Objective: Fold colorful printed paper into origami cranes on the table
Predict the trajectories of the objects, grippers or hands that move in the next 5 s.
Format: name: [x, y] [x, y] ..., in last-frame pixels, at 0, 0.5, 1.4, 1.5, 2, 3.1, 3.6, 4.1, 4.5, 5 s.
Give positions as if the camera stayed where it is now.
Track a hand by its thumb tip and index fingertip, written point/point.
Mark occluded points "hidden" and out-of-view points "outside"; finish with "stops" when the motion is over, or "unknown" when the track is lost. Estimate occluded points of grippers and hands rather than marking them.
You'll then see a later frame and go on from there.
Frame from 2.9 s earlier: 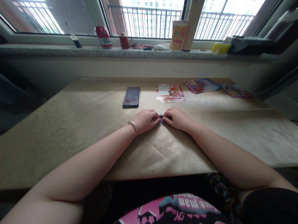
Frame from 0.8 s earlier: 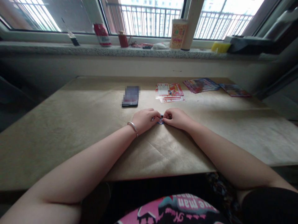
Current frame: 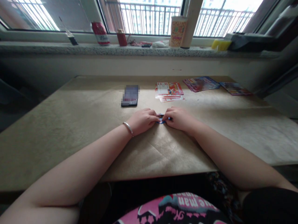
left hand: [155, 121]/[160, 123] [154, 118]/[159, 119] [153, 120]/[160, 119] [153, 120]/[160, 119] [153, 120]/[155, 120] [153, 120]/[152, 120] [156, 118]/[156, 110] [155, 119]/[156, 112] [157, 118]/[156, 116] [156, 120]/[158, 118]
right hand: [167, 121]/[163, 121] [167, 117]/[163, 118] [167, 119]/[163, 119] [167, 119]/[163, 120] [168, 119]/[164, 120] [169, 115]/[167, 117] [165, 118]/[162, 110] [164, 120]/[159, 108] [164, 117]/[164, 116] [164, 118]/[164, 119]

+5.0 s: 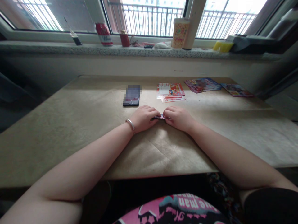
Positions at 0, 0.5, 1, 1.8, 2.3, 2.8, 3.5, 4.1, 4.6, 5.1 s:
right hand: [166, 118]/[165, 120] [165, 120]/[163, 120] [165, 119]/[162, 120] [178, 116]/[176, 118] [167, 117]/[164, 117] [163, 120]/[162, 119] [164, 118]/[163, 119] [162, 117]/[162, 118] [163, 115]/[165, 117] [163, 116]/[163, 116]

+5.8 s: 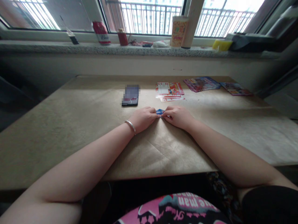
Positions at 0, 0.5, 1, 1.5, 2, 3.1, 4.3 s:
right hand: [164, 117]/[162, 118] [165, 117]/[162, 118] [164, 117]/[162, 118] [165, 117]/[161, 118] [166, 118]/[161, 119] [168, 118]/[164, 119] [171, 116]/[166, 119]

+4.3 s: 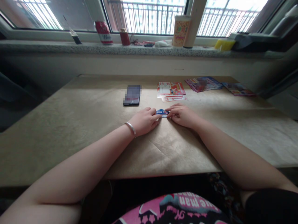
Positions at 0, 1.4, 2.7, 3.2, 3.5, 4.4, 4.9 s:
left hand: [159, 121]/[162, 117] [158, 124]/[163, 115] [158, 119]/[160, 120] [160, 119]/[157, 120] [160, 117]/[157, 119] [160, 115]/[158, 116] [158, 117]/[160, 118]
right hand: [172, 116]/[167, 119] [169, 116]/[163, 116] [164, 119]/[164, 119] [163, 117]/[164, 118] [166, 119]/[166, 118] [166, 117]/[165, 118] [165, 117]/[164, 117]

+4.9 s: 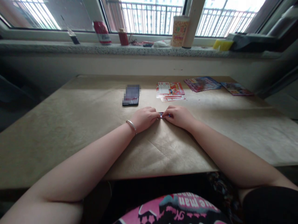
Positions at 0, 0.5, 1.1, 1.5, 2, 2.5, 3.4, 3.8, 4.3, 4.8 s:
left hand: [157, 117]/[159, 118] [157, 118]/[160, 118] [158, 118]/[159, 118] [157, 118]/[159, 119] [157, 119]/[159, 119] [157, 120]/[160, 120] [153, 120]/[154, 121] [153, 121]/[153, 121] [155, 119]/[160, 116] [158, 118]/[160, 114]
right hand: [164, 117]/[163, 117] [165, 116]/[163, 117] [166, 116]/[163, 117] [167, 117]/[163, 118] [167, 118]/[164, 119] [169, 118]/[164, 119] [173, 117]/[167, 119] [172, 117]/[168, 120] [174, 116]/[170, 119] [165, 117]/[163, 117]

